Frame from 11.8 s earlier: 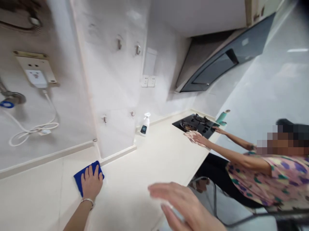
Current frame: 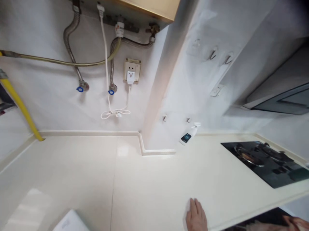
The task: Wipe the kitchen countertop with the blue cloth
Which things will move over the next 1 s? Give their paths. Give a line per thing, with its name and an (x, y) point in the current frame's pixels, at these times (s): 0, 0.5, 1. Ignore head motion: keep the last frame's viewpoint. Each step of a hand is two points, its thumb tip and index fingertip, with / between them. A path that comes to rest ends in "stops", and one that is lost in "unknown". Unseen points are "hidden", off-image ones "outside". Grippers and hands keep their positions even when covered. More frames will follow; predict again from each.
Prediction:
blue cloth: hidden (67, 175) (130, 169)

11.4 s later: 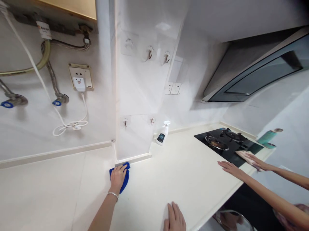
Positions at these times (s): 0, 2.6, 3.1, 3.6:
blue cloth: (120, 176) (96, 173) (100, 158) (98, 156)
left hand: (125, 169)/(127, 165) (110, 166)/(110, 159) (112, 152)/(113, 149) (111, 151)/(112, 149)

